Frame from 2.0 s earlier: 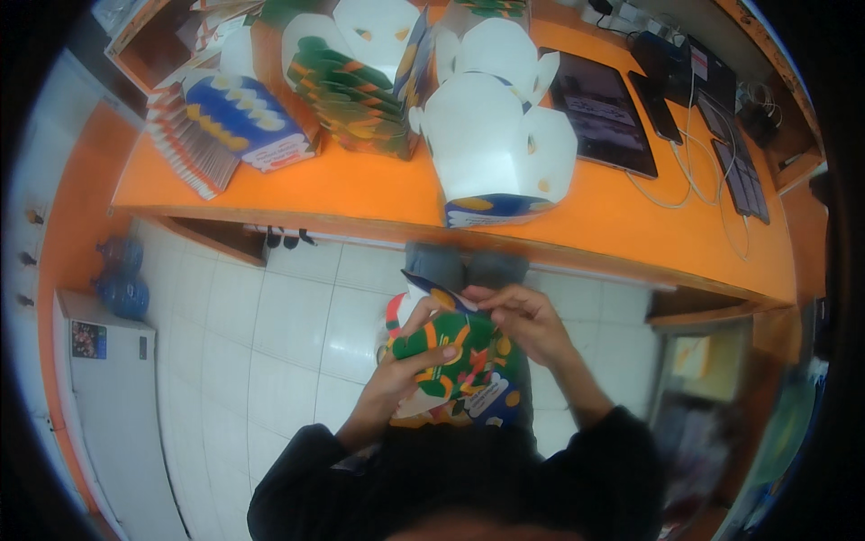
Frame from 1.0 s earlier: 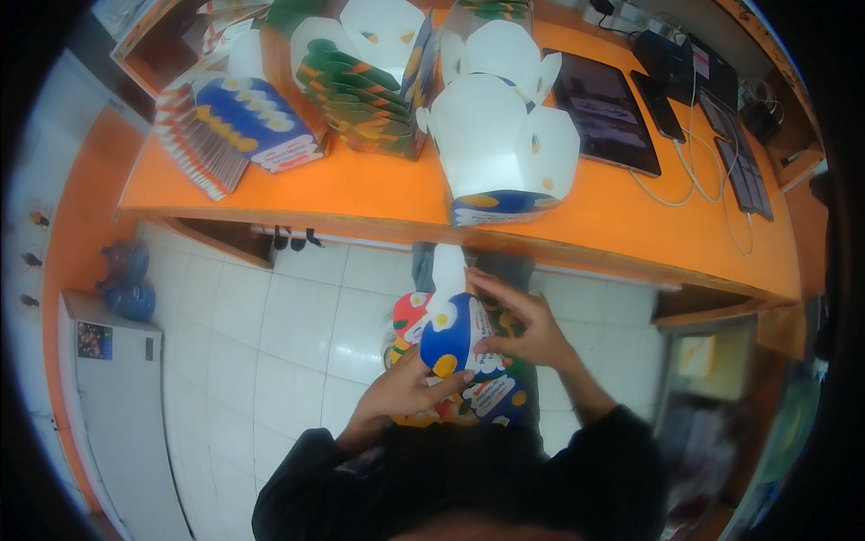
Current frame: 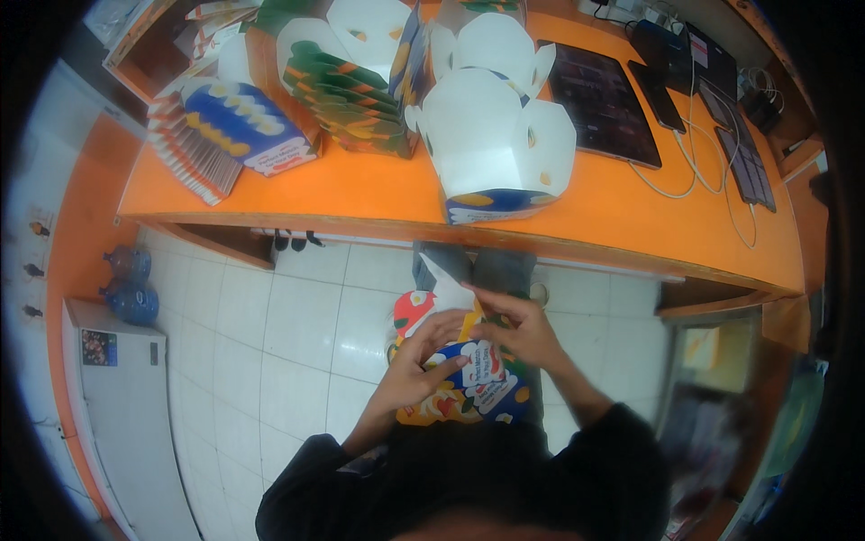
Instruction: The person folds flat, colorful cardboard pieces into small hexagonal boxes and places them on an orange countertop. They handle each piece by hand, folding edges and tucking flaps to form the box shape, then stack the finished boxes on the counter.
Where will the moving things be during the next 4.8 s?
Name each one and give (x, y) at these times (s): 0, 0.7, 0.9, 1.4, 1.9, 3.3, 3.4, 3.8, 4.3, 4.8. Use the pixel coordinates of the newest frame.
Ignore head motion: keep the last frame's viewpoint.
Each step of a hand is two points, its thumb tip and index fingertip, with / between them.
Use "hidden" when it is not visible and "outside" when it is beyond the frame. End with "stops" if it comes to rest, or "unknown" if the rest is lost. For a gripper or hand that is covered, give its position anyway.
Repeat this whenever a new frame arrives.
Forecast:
colorful folded cardboard box: (457, 331) (467, 357) (466, 350) (441, 323) (426, 314) (430, 293) (430, 292) (434, 300) (437, 313) (446, 320)
left hand: (464, 363)/(466, 314) (463, 331)/(449, 301) (461, 328)/(452, 316) (417, 306)/(397, 283) (404, 312)/(423, 307) (433, 317)/(426, 295) (432, 317)/(427, 297) (426, 320)/(426, 303) (431, 323)/(436, 307) (445, 337)/(443, 303)
right hand: (472, 338)/(466, 292) (475, 326)/(476, 320) (473, 321)/(475, 315) (473, 321)/(471, 310) (463, 340)/(456, 335) (465, 308)/(477, 308) (469, 308)/(478, 308) (469, 317)/(479, 296) (466, 322)/(479, 259) (457, 319)/(457, 262)

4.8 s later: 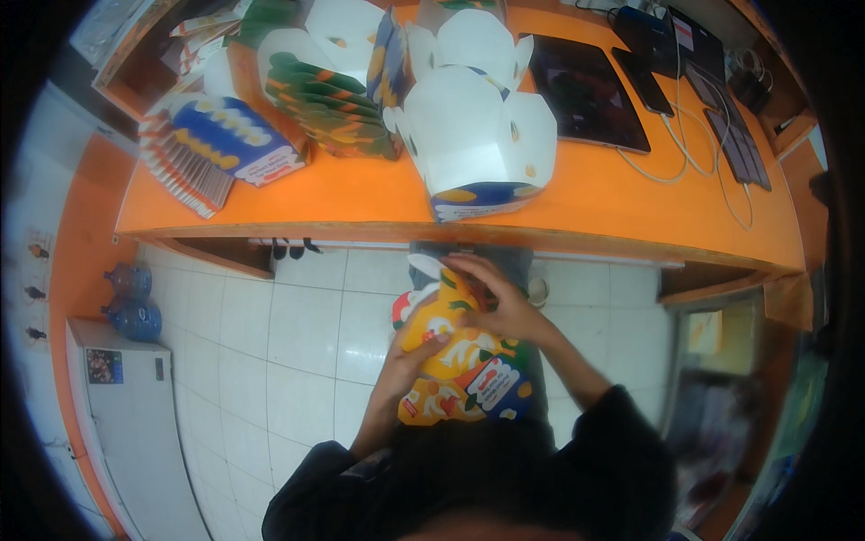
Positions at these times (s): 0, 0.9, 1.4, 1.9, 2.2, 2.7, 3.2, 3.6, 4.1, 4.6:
colorful folded cardboard box: (443, 318) (459, 326) (454, 346) (459, 356) (463, 337) (462, 351) (467, 358) (465, 347) (456, 339) (457, 345)
left hand: (443, 334)/(440, 301) (434, 352)/(447, 308) (442, 368)/(460, 320) (450, 349)/(446, 310) (454, 348)/(425, 299) (453, 344)/(457, 329) (450, 344)/(458, 325) (466, 347)/(464, 328) (455, 337)/(456, 316) (455, 330)/(456, 312)
right hand: (454, 316)/(451, 259) (484, 313)/(480, 263) (479, 322)/(467, 290) (479, 323)/(477, 313) (492, 294)/(485, 279) (488, 312)/(473, 305) (491, 319)/(484, 322) (476, 324)/(475, 309) (478, 316)/(472, 298) (474, 318)/(468, 300)

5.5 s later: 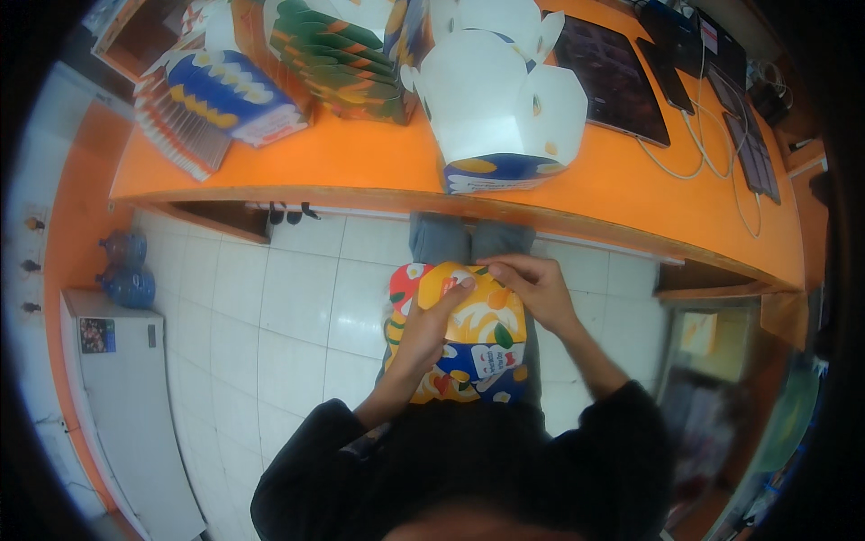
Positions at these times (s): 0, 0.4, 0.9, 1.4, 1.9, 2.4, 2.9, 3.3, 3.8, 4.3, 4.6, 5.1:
colorful folded cardboard box: (473, 318) (468, 335) (483, 312) (474, 328) (468, 324) (460, 328) (498, 338) (488, 311) (489, 302) (502, 282) (380, 275) (384, 273)
stack of nested colorful boxes: (497, 115) (497, 115) (497, 115) (497, 115) (497, 115) (497, 115) (497, 115) (497, 115) (497, 115) (497, 115) (497, 115) (512, 144)
left hand: (468, 282)/(468, 271) (470, 287)/(463, 273) (482, 315)/(484, 286) (468, 336)/(477, 294) (471, 347)/(483, 306) (450, 350)/(453, 317) (476, 417)/(423, 307) (466, 405)/(401, 286) (471, 380)/(399, 251) (480, 372)/(399, 244) (355, 362)/(280, 253) (414, 329)/(300, 294)
right hand: (493, 270)/(482, 265) (498, 296)/(484, 282) (514, 289)/(498, 273) (500, 306)/(485, 285) (495, 320)/(488, 273) (491, 366)/(476, 270) (516, 357)/(555, 250) (509, 380)/(524, 244) (503, 370)/(533, 237) (494, 359)/(531, 251) (551, 312)/(561, 230) (510, 187)/(489, 135)

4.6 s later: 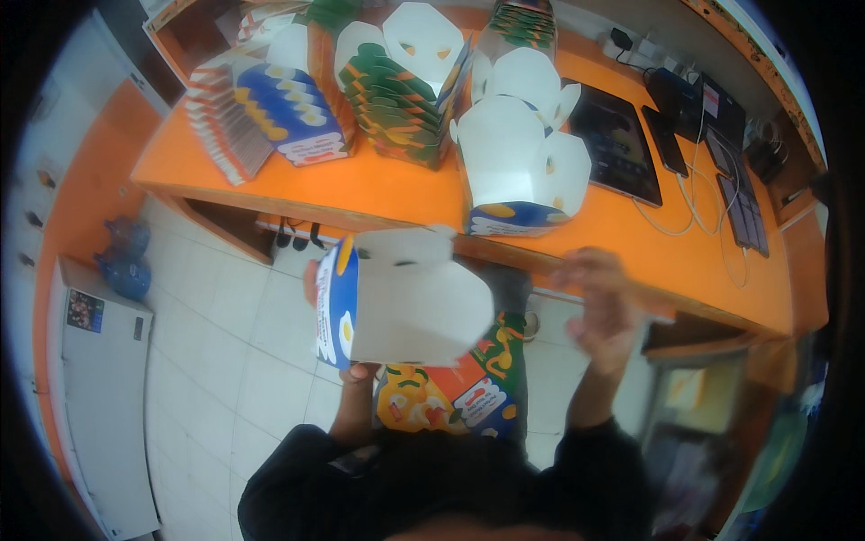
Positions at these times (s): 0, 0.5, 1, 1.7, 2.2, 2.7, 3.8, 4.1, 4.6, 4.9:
colorful folded cardboard box: (399, 298) (402, 296) (411, 280) (461, 295) (430, 298) (457, 332) (443, 300) (453, 325) (440, 338) (376, 311)
stack of nested colorful boxes: (520, 168) (525, 197) (542, 228) (600, 297) (579, 323) (541, 339) (504, 306) (502, 326) (496, 344) (420, 286)
left hand: (367, 371)/(306, 265) (420, 352)/(326, 301) (423, 377)/(333, 297) (420, 398)/(357, 283) (395, 366)/(355, 251) (445, 405)/(444, 260) (429, 331)/(427, 245) (425, 281)/(457, 270) (428, 349)/(448, 283) (336, 300)/(366, 262)
right hand: (550, 337)/(562, 267) (520, 233)/(506, 187) (530, 265)/(535, 224) (562, 358)/(542, 304) (543, 363)/(524, 313) (531, 390)/(511, 356) (482, 372)/(461, 318) (475, 383)/(470, 335) (465, 370)/(455, 345) (503, 327)/(479, 302)

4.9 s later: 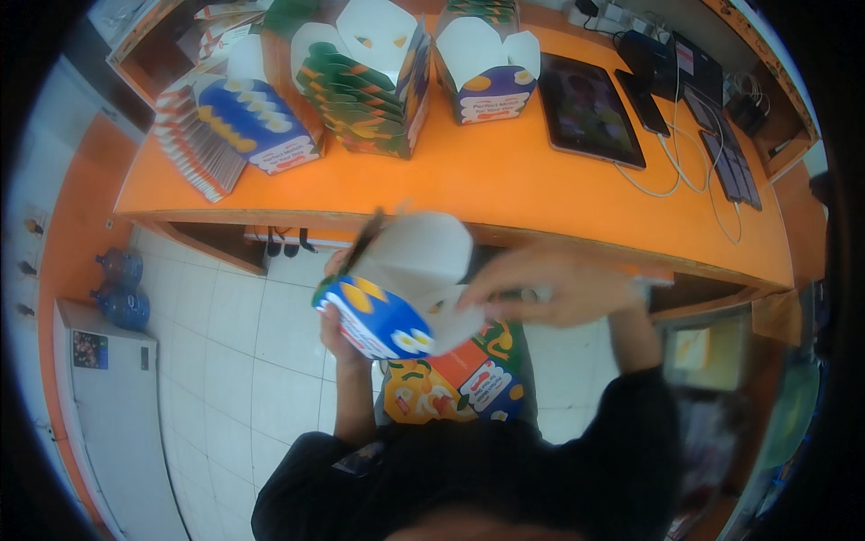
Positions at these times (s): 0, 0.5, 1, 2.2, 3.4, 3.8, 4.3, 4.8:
colorful folded cardboard box: (368, 308) (357, 304) (376, 313) (430, 329) (440, 299) (392, 280) (470, 231) (447, 193)
stack of nested colorful boxes: (408, 277) (390, 270) (411, 286) (491, 323) (490, 291) (391, 256) (474, 208) (445, 165)
stack of nested colorful boxes: (488, 72) (483, 66) (525, 142) (559, 320) (539, 278) (387, 199) (472, 154) (455, 118)
left hand: (326, 303)/(352, 261) (307, 300)/(339, 272) (323, 308)/(348, 269) (438, 386)/(398, 299) (436, 350)/(412, 272) (394, 313)/(383, 253) (426, 275)/(405, 229) (431, 279)/(426, 252)
right hand: (493, 310)/(466, 287) (490, 109)/(484, 82) (566, 213)/(556, 200) (556, 367)/(537, 338) (522, 338)/(513, 289) (473, 325)/(515, 191) (508, 259)/(566, 148) (517, 170)/(535, 122)

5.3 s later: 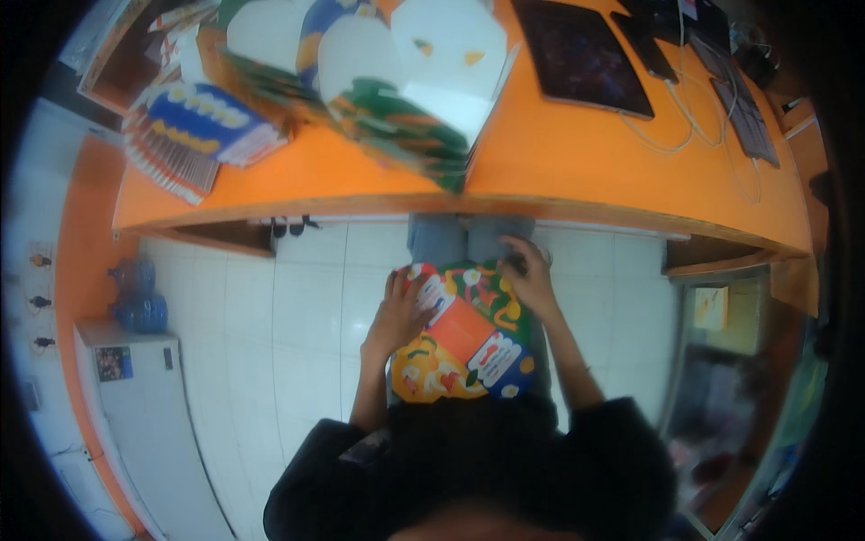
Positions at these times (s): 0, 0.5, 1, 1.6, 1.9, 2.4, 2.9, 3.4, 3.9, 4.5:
flat colorful cardboard box blank: (461, 331) (461, 331) (461, 331) (461, 331) (460, 332) (460, 337) (469, 330) (465, 337) (473, 328) (461, 302)
left hand: (432, 311)/(423, 274) (426, 288)/(418, 261) (440, 294)/(435, 270) (443, 295)/(439, 278) (433, 284)/(428, 263) (439, 288)/(432, 280) (444, 275)/(448, 263) (467, 285)/(471, 270) (469, 282)/(436, 238) (479, 314)/(484, 299)
right hand: (500, 263)/(504, 242) (479, 292)/(477, 266) (467, 296)/(473, 264) (465, 298)/(469, 264) (464, 294)/(464, 262) (462, 277)/(467, 274) (465, 278)/(478, 230) (479, 303)/(475, 269) (497, 273)/(493, 272) (505, 260)/(508, 249)

